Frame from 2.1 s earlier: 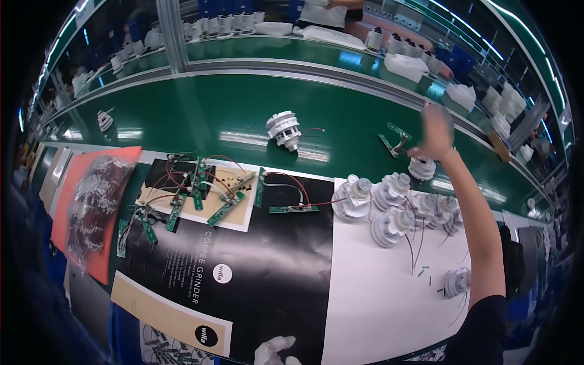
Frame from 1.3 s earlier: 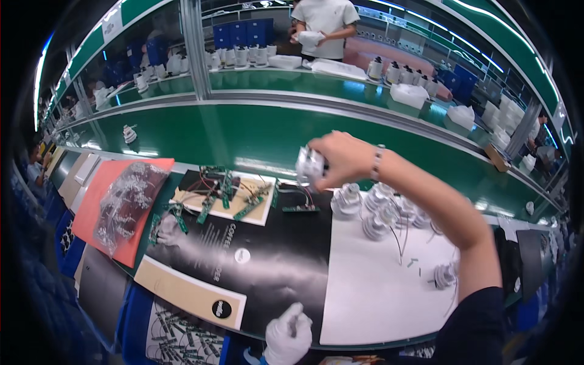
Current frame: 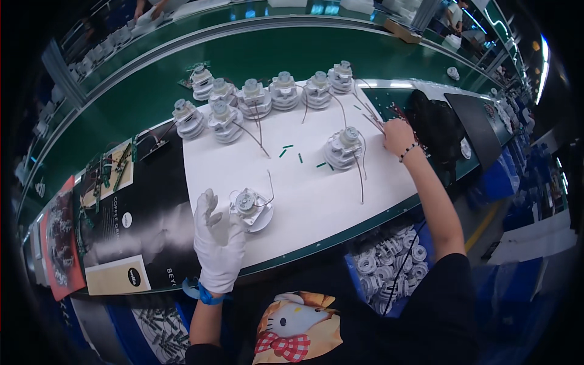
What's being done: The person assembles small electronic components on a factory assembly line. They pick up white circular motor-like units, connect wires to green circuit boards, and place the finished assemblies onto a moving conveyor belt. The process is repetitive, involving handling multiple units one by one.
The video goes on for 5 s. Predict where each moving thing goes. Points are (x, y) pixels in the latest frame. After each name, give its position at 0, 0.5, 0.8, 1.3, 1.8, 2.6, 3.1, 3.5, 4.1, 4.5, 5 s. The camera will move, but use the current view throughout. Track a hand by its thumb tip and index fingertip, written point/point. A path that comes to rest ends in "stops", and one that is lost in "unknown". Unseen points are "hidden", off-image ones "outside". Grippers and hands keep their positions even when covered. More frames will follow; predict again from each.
white round motor unit: (250, 209) (250, 209) (250, 209) (250, 209) (250, 209) (261, 213) (262, 213) (266, 213) (260, 218) stops
wired pair of green circuit boards: hidden hidden hidden hidden hidden hidden hidden hidden (108, 178) (127, 174) (217, 253)
red and black connector wire: hidden (390, 163) (308, 242) (294, 248) (277, 239) (277, 222) (277, 222) (283, 223) (294, 228) (296, 233) (285, 245)
left hand: (236, 224)/(203, 195) (210, 240)/(174, 214) (316, 259)/(307, 251) (296, 265)/(296, 261) (239, 209)/(264, 188) (266, 211)/(256, 197) (264, 214)/(255, 196) (267, 222)/(261, 197) (110, 177)/(109, 177) (133, 183)/(126, 188) (220, 263)/(225, 264)
right hand: (389, 134)/(389, 132) (395, 162)/(388, 150) (311, 235)/(305, 227) (293, 251)/(286, 244) (280, 242)/(274, 239) (274, 223)/(274, 225) (275, 226)/(274, 226) (279, 224)/(278, 225) (305, 240)/(296, 238) (306, 258)/(300, 258) (281, 283)/(279, 280)

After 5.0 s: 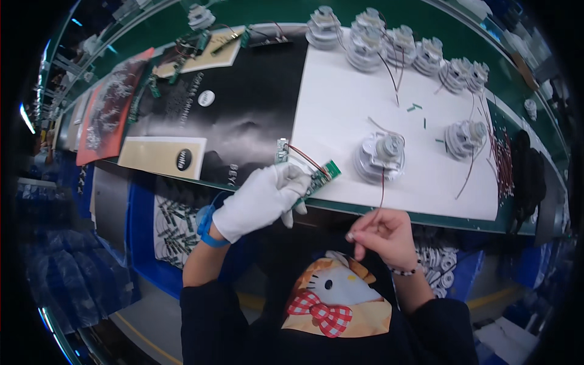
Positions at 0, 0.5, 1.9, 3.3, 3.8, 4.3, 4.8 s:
wired pair of green circuit boards: (305, 170) (315, 184) (326, 193) (312, 199) (315, 191) (315, 185) (320, 185)
red and black connector wire: (382, 197) (384, 195) (388, 199) (371, 202) (373, 195) stops
left hand: (303, 182)/(306, 186) (320, 209)/(321, 204) (334, 226)/(336, 213) (319, 224)/(323, 214) (319, 216)/(322, 210) (314, 211)/(316, 204) (322, 213)/(323, 210)
right hand: (356, 234)/(355, 230) (344, 208)/(349, 204) (355, 211)/(359, 211) (417, 135)/(414, 137) (377, 130)/(383, 128) (421, 136)/(417, 135) (375, 182)/(367, 176)

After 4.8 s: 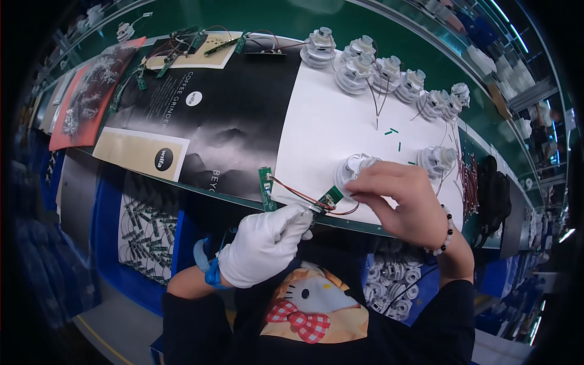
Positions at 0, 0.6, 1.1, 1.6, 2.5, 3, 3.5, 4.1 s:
white round motor unit: (356, 172) (356, 172) (356, 172) (356, 172) (389, 88) outside outside outside
white round motor unit: (460, 93) (460, 93) (460, 93) (460, 93) (460, 93) (460, 93) (403, 44) (364, 97)
wired pair of green circuit boards: (298, 197) (301, 199) (301, 200) (295, 214) (296, 96) outside outside outside
left hand: (306, 224)/(307, 221) (308, 228)/(310, 219) (310, 226)/(315, 209) (308, 234)/(317, 209) (252, 150)/(231, 122) (248, 168)/(227, 135) (276, 171)/(259, 137) (266, 149)/(253, 125)
right hand: (361, 197)/(355, 190) (355, 197)/(364, 193) (355, 205)/(353, 201) (349, 197)/(356, 179) (370, 144)/(373, 92) (350, 21)/(368, 18) (414, 71)/(417, 47) (370, 101)/(368, 88)

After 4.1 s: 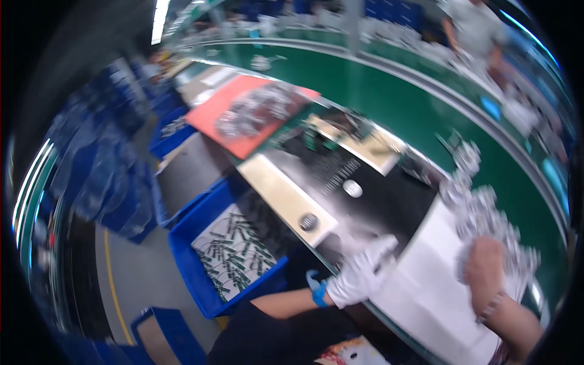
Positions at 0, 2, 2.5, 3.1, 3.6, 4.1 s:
white round motor unit: (471, 260) (443, 308) (441, 309) (441, 309) (440, 307) (437, 306)
left hand: (391, 260)/(392, 239) (435, 304)/(446, 293) (435, 304)/(442, 287) (439, 306)/(440, 296) (437, 305)/(442, 290) (437, 304)/(441, 290)
right hand: (474, 254)/(478, 241) (420, 324)/(416, 322) (424, 315)/(419, 313) (423, 317)/(426, 316) (424, 319)/(426, 319) (426, 316)/(419, 316)

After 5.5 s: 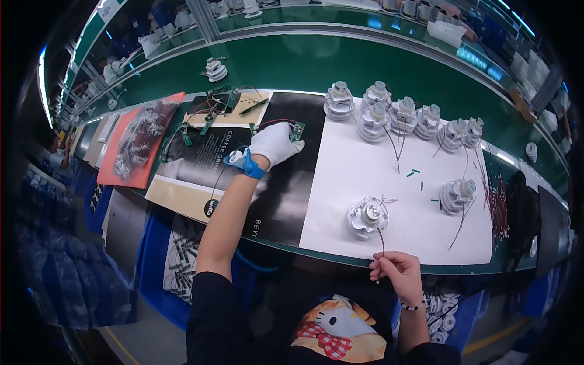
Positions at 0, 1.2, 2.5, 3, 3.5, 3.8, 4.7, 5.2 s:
wired pair of green circuit boards: (278, 130) (302, 259) (317, 258) (319, 261) (315, 253) (314, 256) (314, 263) (316, 265)
red and black connector wire: (382, 248) (368, 252) (375, 259) (377, 261) (369, 258) (371, 259) (371, 249) (368, 244)
left hand: (300, 143)/(287, 140) (317, 275)/(315, 273) (323, 274)/(328, 263) (327, 278)/(330, 271) (319, 269)/(322, 263) (318, 274)/(321, 267) (327, 283)/(327, 271) (330, 286)/(333, 271)
right hand: (380, 261)/(373, 256) (343, 266)/(345, 264) (351, 267)/(344, 255) (349, 271)/(346, 255) (404, 234)/(406, 229) (403, 252)/(399, 248) (364, 262)/(368, 260) (363, 262)/(364, 260)

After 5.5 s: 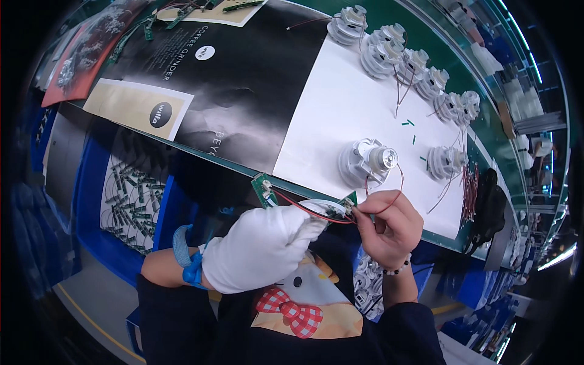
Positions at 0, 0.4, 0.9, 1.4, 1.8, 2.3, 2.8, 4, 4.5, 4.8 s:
white round motor unit: (367, 163) (367, 163) (367, 163) (367, 163) (371, 167) outside outside outside stops
white round motor unit: (471, 99) (471, 99) (471, 99) (471, 99) (471, 99) (471, 99) (471, 99) (453, 37) hidden (294, 120)
wired pair of green circuit boards: (306, 202) (306, 201) (308, 205) (328, 125) (355, 76) (432, 38) outside outside stops
red and black connector wire: (368, 190) (371, 188) (362, 188) (353, 188) hidden hidden hidden hidden hidden hidden
left hand: (319, 230)/(320, 214) (307, 233)/(320, 216) (313, 236)/(328, 209) (280, 160)/(282, 144) (365, 184)/(383, 156) outside outside (398, 44)/(414, 38) unknown
right hand: (357, 210)/(362, 208) (358, 209)/(361, 205) (353, 204)/(358, 188) (371, 209)/(376, 194) outside/(209, 331) (364, 325)/(324, 305) (411, 239)/(406, 224) (412, 223)/(411, 216) (440, 222)/(441, 218) (462, 184)/(462, 184)

